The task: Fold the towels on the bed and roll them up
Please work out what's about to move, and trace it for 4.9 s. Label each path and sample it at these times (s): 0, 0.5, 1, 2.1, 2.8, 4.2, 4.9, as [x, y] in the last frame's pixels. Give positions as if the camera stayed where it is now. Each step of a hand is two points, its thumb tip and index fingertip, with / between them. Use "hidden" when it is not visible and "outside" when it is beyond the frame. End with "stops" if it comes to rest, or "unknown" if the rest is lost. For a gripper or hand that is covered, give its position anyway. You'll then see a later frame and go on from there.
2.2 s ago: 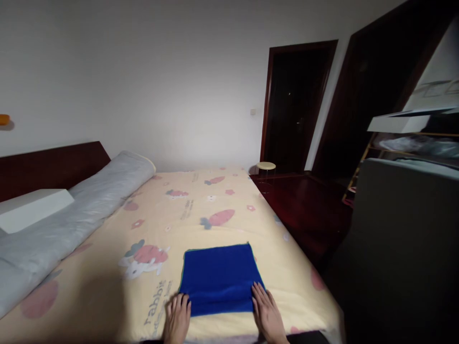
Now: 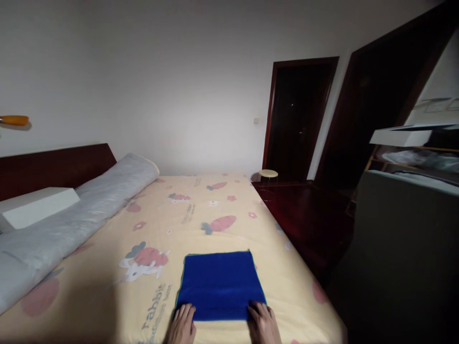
left hand: [186, 322]/[195, 307] [180, 319]/[189, 309] [178, 314]/[185, 311] [179, 307]/[183, 300] [179, 305]/[182, 289] [183, 295]/[185, 282] [206, 326]/[212, 307]
right hand: [253, 317]/[246, 307] [256, 316]/[249, 311] [256, 309]/[253, 311] [248, 305]/[245, 295] [256, 295]/[254, 285] [255, 283]/[256, 274] [253, 316]/[241, 303]

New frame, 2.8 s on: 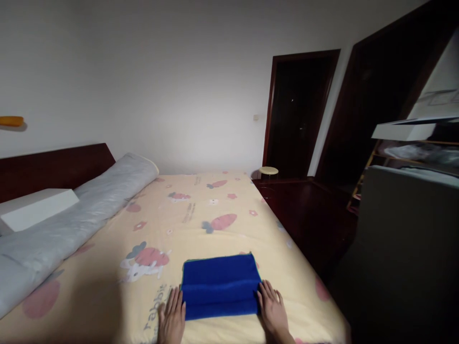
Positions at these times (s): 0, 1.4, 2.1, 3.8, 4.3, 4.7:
left hand: [181, 305]/[183, 290] [184, 296]/[186, 282] [208, 326]/[214, 307] unknown
right hand: [258, 295]/[256, 284] [257, 282]/[258, 273] [255, 316]/[243, 303] [273, 317]/[263, 309] [272, 313]/[263, 305] [252, 320]/[239, 300]

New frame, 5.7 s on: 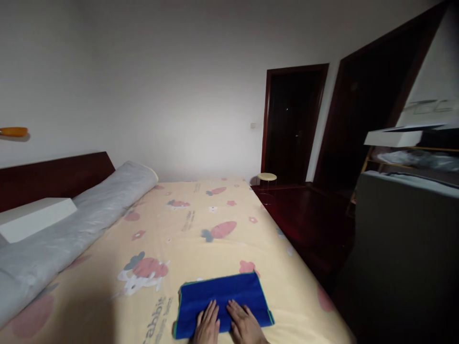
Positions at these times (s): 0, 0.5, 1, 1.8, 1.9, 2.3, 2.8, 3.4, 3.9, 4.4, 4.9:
right hand: [232, 326]/[226, 306] [221, 320]/[217, 301] [245, 295]/[244, 284] [234, 300]/[231, 286] [222, 310]/[217, 293] [247, 289]/[246, 277] [200, 320]/[196, 302] [244, 287]/[244, 275] [232, 293]/[231, 280] [261, 288]/[257, 276] [261, 324]/[256, 324]

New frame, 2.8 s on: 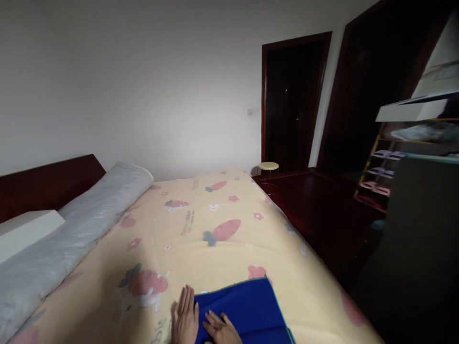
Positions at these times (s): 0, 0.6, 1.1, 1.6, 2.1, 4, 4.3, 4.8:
blue towel with green trim: [237, 312] [233, 315] [229, 313] [235, 316] [232, 316] [233, 333] stops
left hand: [194, 306]/[195, 290] [206, 315]/[209, 301] [203, 314]/[205, 296] [197, 314]/[199, 292] outside/[214, 334] outside outside outside/[231, 340]
right hand: outside/[201, 321] [254, 297]/[253, 282] [241, 306]/[238, 289] [274, 298]/[268, 282] [278, 343]/[271, 341] outside outside outside/[255, 333]

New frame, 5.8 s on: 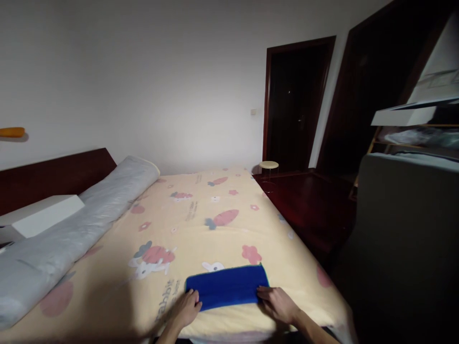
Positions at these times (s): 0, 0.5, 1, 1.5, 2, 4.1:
blue towel with green trim: [227, 287] [226, 286] [226, 286] [226, 285] [228, 289] [226, 296]
left hand: [199, 303]/[199, 305] [203, 304]/[206, 292] [204, 301]/[208, 290] [227, 299]/[229, 290] [197, 296]/[199, 283] [181, 308]/[185, 297]
right hand: [263, 302]/[259, 304] [261, 296]/[255, 288] [256, 294]/[255, 281] [238, 299]/[237, 287] [259, 288]/[258, 275] [272, 296]/[271, 295]

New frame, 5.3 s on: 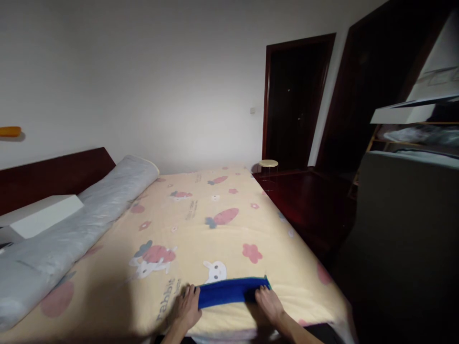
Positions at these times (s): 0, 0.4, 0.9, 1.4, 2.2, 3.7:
left hand: [194, 312]/[199, 289] [184, 305]/[195, 287] [187, 295]/[195, 290] unknown
right hand: [261, 298]/[255, 297] [264, 295]/[255, 285] [269, 289]/[258, 276] [269, 290]/[263, 287] [266, 289]/[255, 278] [251, 295]/[249, 273]

